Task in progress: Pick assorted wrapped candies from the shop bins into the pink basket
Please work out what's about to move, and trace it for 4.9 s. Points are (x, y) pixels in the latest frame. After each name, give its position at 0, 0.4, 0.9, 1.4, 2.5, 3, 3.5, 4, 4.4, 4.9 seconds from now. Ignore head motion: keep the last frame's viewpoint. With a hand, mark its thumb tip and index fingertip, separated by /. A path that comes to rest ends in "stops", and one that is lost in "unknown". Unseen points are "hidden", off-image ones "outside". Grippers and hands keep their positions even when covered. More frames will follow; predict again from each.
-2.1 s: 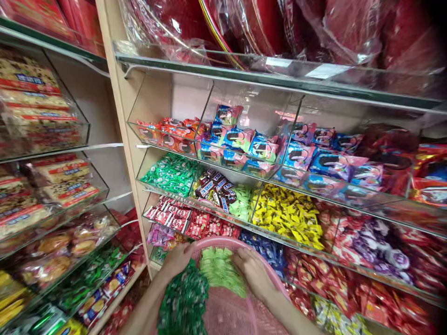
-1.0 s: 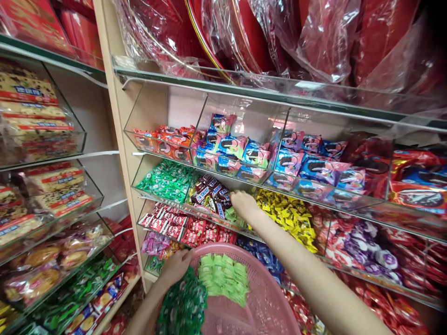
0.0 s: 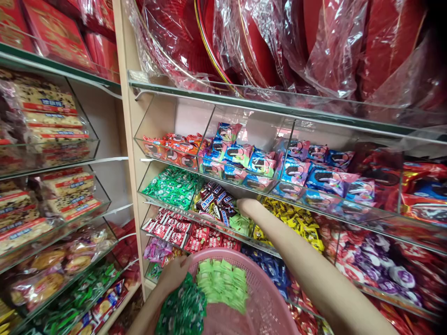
pink plastic basket: (228, 303) (230, 306) (232, 309) (233, 310) (233, 317) (232, 323) (232, 325) stops
handful of light green wrapped candies: hidden hidden hidden (235, 216) (240, 275) (237, 283) (239, 279) (238, 293) (239, 289) (246, 290)

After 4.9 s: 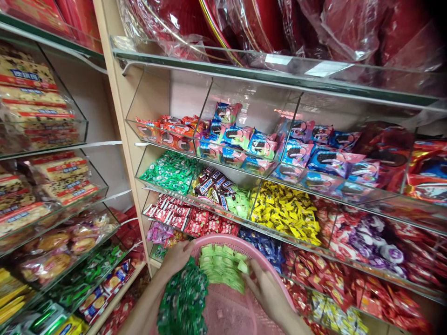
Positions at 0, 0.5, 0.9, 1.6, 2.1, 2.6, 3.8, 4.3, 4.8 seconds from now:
handful of light green wrapped candies: (242, 266) (223, 261) hidden hidden hidden hidden hidden hidden hidden
light green wrapped candy: hidden hidden hidden (235, 196) (234, 199) (227, 250) hidden hidden hidden
right hand: (246, 274)/(245, 269) (223, 266)/(221, 265) (210, 260)/(208, 259) (233, 204)/(235, 205) (242, 205)/(238, 204) (229, 251)/(229, 253) (236, 204)/(232, 205) (242, 207)/(236, 206) (241, 204)/(242, 209)

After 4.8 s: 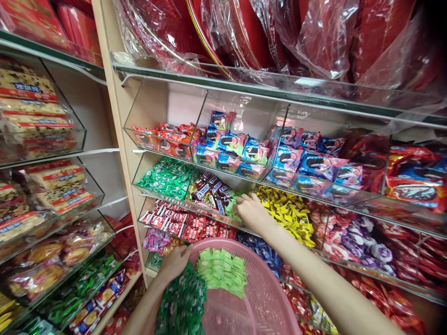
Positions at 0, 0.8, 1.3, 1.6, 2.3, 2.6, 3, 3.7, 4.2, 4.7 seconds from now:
left hand: (192, 245)/(188, 260) (193, 245)/(188, 261) (194, 246)/(190, 261) (192, 245)/(188, 260) (194, 244)/(188, 260) (195, 245)/(189, 260) (198, 244)/(190, 260) (202, 243)/(194, 257) (199, 244)/(191, 257) (198, 244)/(191, 259)

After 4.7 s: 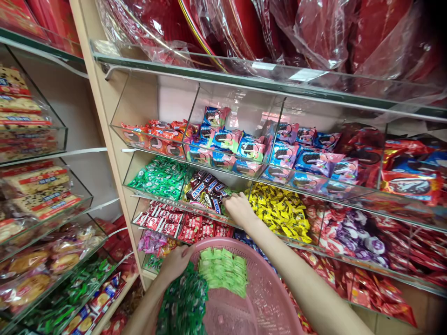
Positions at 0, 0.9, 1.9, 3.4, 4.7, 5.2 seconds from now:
right hand: (228, 205)/(226, 206) (224, 256)/(222, 256) (224, 226)/(225, 226) (234, 251)/(228, 251) (249, 256)/(239, 256) (234, 246)/(236, 251)

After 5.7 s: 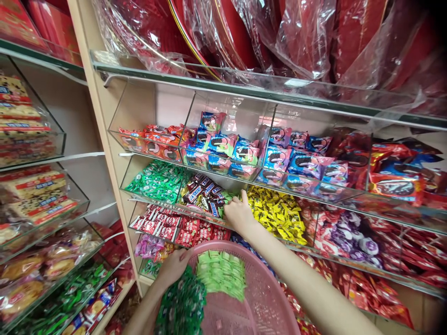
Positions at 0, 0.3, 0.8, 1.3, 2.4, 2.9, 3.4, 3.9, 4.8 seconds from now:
pink plastic basket: (227, 300) (227, 300) (227, 304) (226, 305) (226, 307) (225, 306) (224, 307) (224, 311) (224, 314)
light green wrapped candy: hidden hidden hidden hidden hidden hidden (225, 203) (227, 205) (208, 260)
right hand: (227, 214)/(228, 214) (231, 212)/(228, 213) (228, 208)/(227, 209) (207, 256)/(209, 259) (202, 263)/(206, 264) (229, 206)/(226, 209) (228, 208)/(228, 212) (230, 202)/(230, 204) (208, 274)/(207, 271)

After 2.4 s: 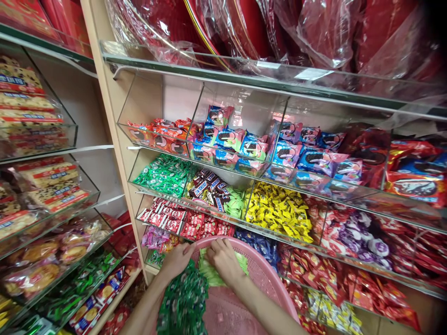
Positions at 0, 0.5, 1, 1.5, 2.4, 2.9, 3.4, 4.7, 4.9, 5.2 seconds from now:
light green wrapped candy: hidden hidden (230, 198) (233, 200) (212, 253) (222, 256) (219, 260) hidden hidden hidden
right hand: (207, 255)/(210, 256) (235, 201)/(231, 204) (234, 204)/(233, 207) (236, 197)/(236, 199) (212, 266)/(211, 263) (224, 260)/(225, 261) (221, 265)/(222, 266) (232, 206)/(232, 210) (231, 242)/(233, 246) (232, 260)/(232, 263)

